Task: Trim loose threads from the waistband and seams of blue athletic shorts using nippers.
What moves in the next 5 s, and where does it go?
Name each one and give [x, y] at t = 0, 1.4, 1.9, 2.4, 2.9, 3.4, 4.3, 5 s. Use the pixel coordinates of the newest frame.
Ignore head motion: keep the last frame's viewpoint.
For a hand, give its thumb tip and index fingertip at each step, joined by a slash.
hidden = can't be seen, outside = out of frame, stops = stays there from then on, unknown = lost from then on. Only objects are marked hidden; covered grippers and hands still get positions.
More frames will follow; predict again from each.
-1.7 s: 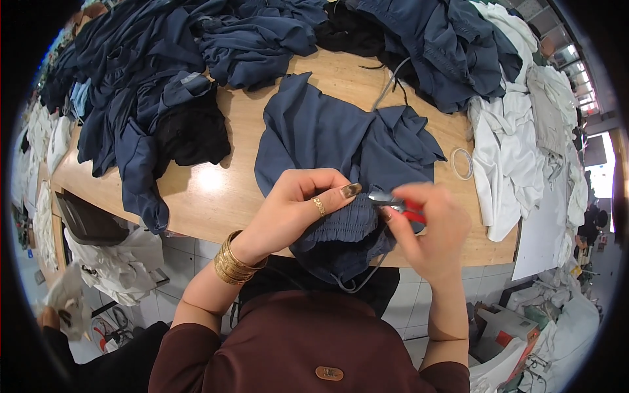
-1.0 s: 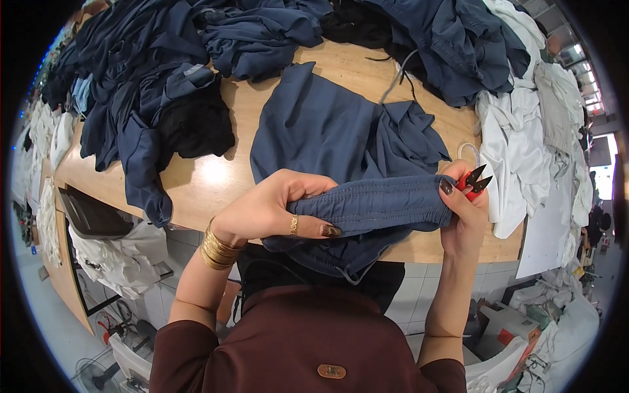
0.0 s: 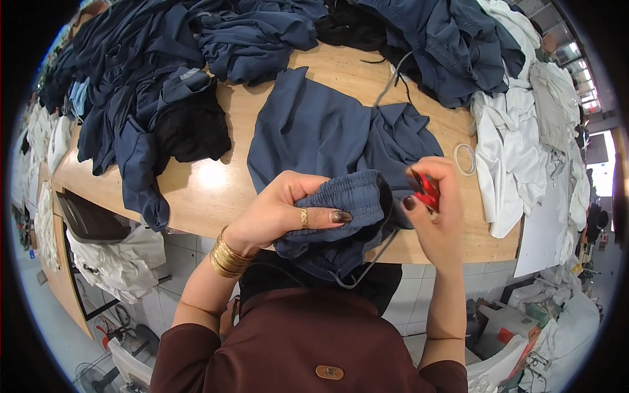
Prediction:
red thread nippers: [425, 193] [402, 215] [393, 217] [396, 229] [412, 215] [395, 217] [396, 237] [396, 226]
left hand: [339, 219]/[354, 200] [339, 223]/[353, 208] [339, 224]/[352, 210] [343, 224]/[355, 212] [342, 221]/[357, 206] [342, 221]/[357, 205] [342, 203]/[355, 206] [350, 207]/[346, 215]
right hand: [397, 198]/[412, 172] [391, 226]/[401, 208] [386, 225]/[396, 207] [383, 226]/[385, 207] [388, 218]/[400, 195] [383, 225]/[397, 207] [379, 223]/[386, 203] [379, 228]/[382, 211]

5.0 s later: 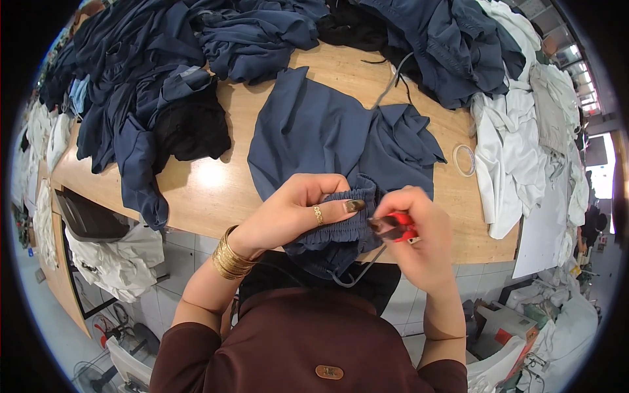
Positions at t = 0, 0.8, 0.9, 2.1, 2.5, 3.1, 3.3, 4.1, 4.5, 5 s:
red thread nippers: [397, 227] [392, 226] [390, 226] [386, 230] [386, 229] [399, 252] [437, 218] [434, 212] [424, 199] [399, 216]
left hand: [352, 207]/[347, 215] [352, 203]/[358, 214] [351, 203]/[356, 213] [356, 199]/[352, 214] [354, 200]/[349, 213] [345, 194]/[354, 207] [339, 182]/[353, 201] [343, 236]/[344, 219] [341, 228]/[349, 220] [341, 213]/[347, 211]
right hand: [380, 229]/[383, 212] [380, 233]/[395, 218] [380, 232]/[395, 219] [374, 235]/[389, 223] [378, 232]/[392, 221] [365, 245]/[378, 238] [393, 215]/[403, 188] [398, 209]/[395, 207] [401, 195]/[406, 179] [370, 216]/[377, 210]

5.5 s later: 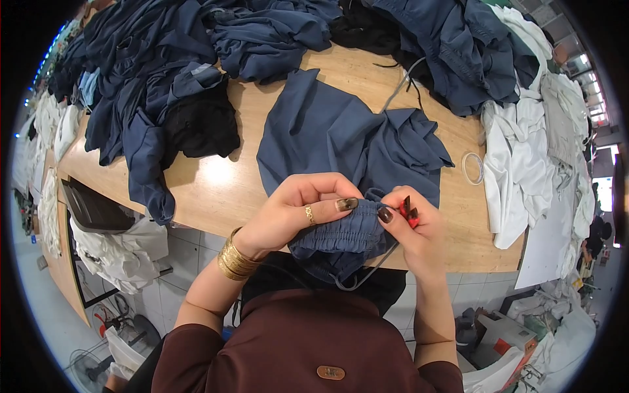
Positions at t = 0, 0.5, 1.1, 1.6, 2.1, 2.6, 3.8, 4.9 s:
red thread nippers: [409, 213] [421, 234] [427, 211] [418, 235] [409, 225] [412, 226] [404, 225] [419, 250]
left hand: [345, 207]/[359, 208] [350, 213]/[361, 215] [358, 220]/[365, 222] [352, 218]/[363, 222] [359, 220]/[368, 223] [351, 222]/[365, 224] [357, 225]/[367, 225] [295, 192]/[307, 175]
right hand: [375, 214]/[381, 215] [392, 220]/[394, 204] [393, 214]/[399, 209] [379, 234]/[391, 210] [390, 218]/[394, 197] [389, 232]/[406, 215] [393, 235]/[405, 213] [404, 219]/[421, 218]

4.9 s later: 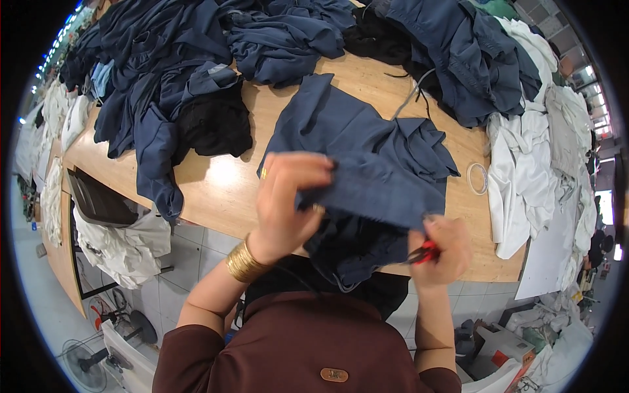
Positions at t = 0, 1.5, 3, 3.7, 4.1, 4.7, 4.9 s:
blue athletic shorts: [358, 177] [334, 147] [320, 157] [337, 151] [323, 156] [315, 152] [319, 150]
red thread nippers: [426, 253] [386, 211] [475, 183] [462, 186] [451, 217] [415, 215] [402, 205]
left hand: [308, 193]/[321, 176] [332, 200]/[335, 213] [224, 199]/[223, 216] [418, 173]/[423, 155] [255, 150]/[255, 136] [321, 176]/[320, 159] [344, 187]/[341, 159]
right hand: [412, 222]/[428, 221] [369, 217]/[382, 199] [463, 181]/[464, 169] [441, 184]/[441, 175] [440, 213]/[440, 204] [405, 209]/[403, 199] [389, 202]/[391, 188]

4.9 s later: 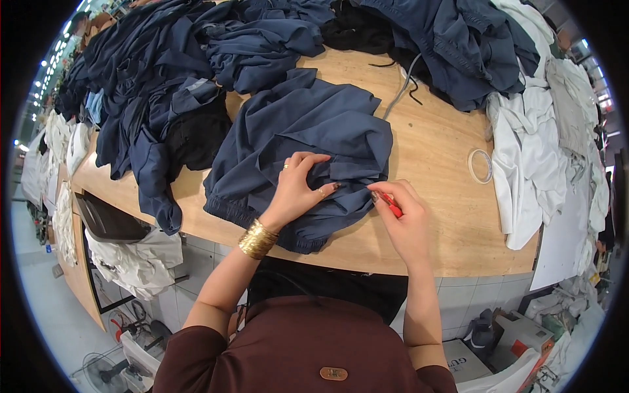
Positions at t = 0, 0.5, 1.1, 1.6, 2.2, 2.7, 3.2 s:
red thread nippers: [391, 204] [399, 207] [403, 213] [400, 220] [400, 219] [414, 221] [402, 260]
left hand: [333, 189]/[328, 160] [343, 188]/[341, 184] [353, 205]/[359, 200] [357, 209]/[361, 205] [359, 211]/[364, 207] [359, 211]/[364, 207] [352, 224]/[365, 222]
right hand: [377, 202]/[376, 187] [371, 207]/[372, 184] [381, 216]/[403, 200] [385, 217]/[402, 212] [385, 216]/[402, 212] [384, 220]/[402, 195] [383, 232]/[395, 228]

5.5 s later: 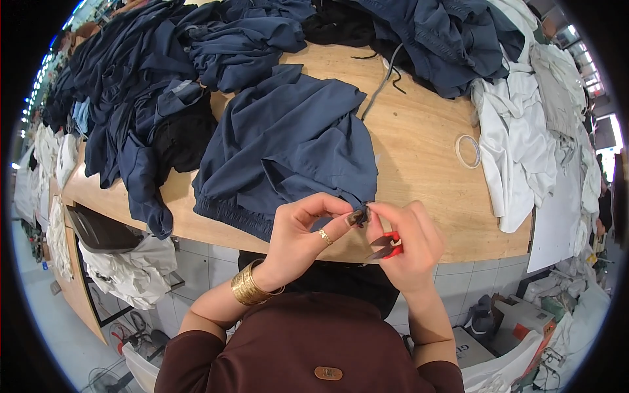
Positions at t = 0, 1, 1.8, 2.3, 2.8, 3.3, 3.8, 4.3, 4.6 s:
red thread nippers: [388, 246] [410, 225] [398, 213] [391, 216] [401, 232] [365, 195] [383, 193] [389, 212] [379, 213]
right hand: [373, 215]/[377, 208] [381, 217]/[391, 201] [386, 208]/[393, 204] [384, 205]/[388, 203] [368, 215]/[378, 200] [358, 198]/[370, 188] [361, 190]/[357, 187] [368, 213]/[381, 201] [364, 214]/[376, 202]

